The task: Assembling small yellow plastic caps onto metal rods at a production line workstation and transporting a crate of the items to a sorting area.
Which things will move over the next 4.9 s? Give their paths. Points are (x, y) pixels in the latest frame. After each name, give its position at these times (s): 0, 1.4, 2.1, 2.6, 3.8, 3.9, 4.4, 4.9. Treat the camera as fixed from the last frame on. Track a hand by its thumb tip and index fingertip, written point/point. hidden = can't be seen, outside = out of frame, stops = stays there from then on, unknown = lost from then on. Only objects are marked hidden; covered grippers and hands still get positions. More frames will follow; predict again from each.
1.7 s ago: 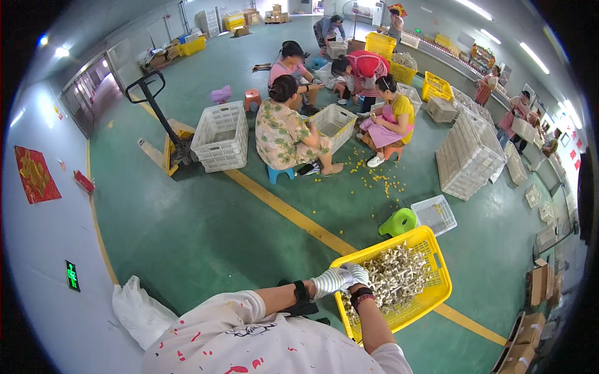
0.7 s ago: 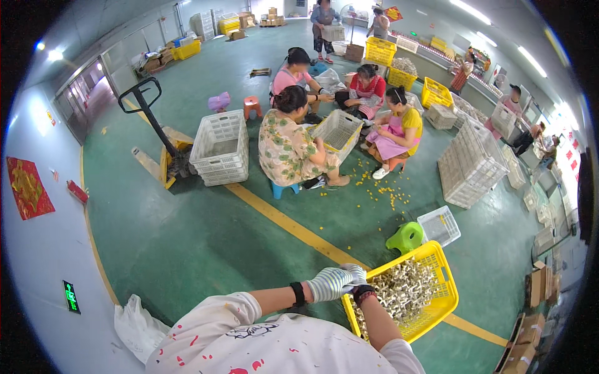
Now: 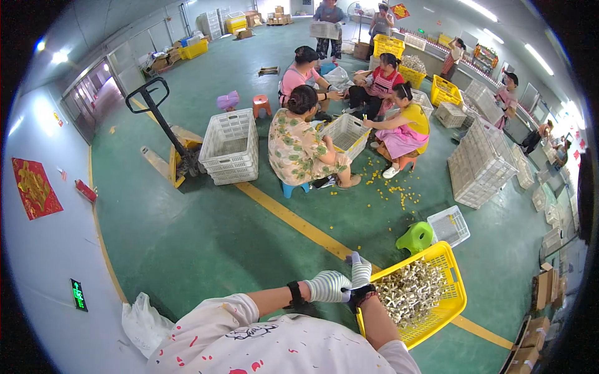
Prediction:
left hand: (347, 296)/(343, 293) (314, 274)/(315, 271) (309, 185)/(316, 132) (262, 124)/(238, 60) (258, 325)/(257, 324) (259, 325)/(258, 324) (277, 317)/(278, 316) (277, 323)/(276, 322)
right hand: (355, 252)/(348, 256) (350, 280)/(348, 287) (364, 297)/(367, 298) (363, 315)/(365, 314) (356, 319)/(360, 324) (356, 320)/(359, 324) (352, 320)/(354, 323) (353, 336)/(364, 319)

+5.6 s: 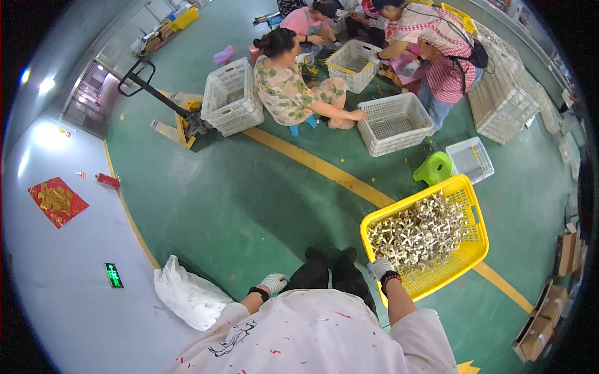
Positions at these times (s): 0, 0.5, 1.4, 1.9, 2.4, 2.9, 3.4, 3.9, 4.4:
left hand: (286, 282)/(287, 281) (287, 264)/(289, 263) (309, 284)/(308, 284) (386, 314)/(383, 312) (453, 337)/(451, 334) (459, 331)/(456, 329) (450, 337)/(448, 333) (446, 350)/(444, 346) (452, 356)/(449, 352)
right hand: (367, 264)/(369, 274) (365, 301)/(382, 289) (378, 348)/(374, 348) (388, 371)/(392, 367) outside outside (497, 338)/(494, 341) (490, 339)/(487, 342) (477, 350)/(476, 349)

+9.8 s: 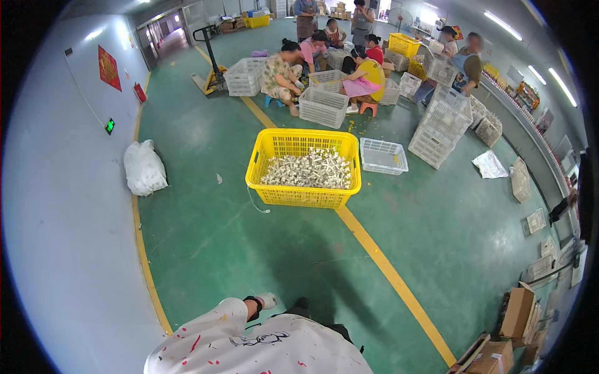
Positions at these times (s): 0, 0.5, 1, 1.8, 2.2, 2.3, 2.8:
left hand: (276, 303)/(275, 303) (280, 312)/(280, 309) (278, 301)/(279, 299) (281, 300)/(281, 298) (272, 302)/(270, 303) (274, 300)/(272, 300) (280, 287)/(278, 288)
right hand: outside (393, 373)/outside (363, 352)/(359, 354) (353, 349)/(354, 351) (348, 344)/(349, 345) (344, 346)/(345, 345) outside/(344, 373)

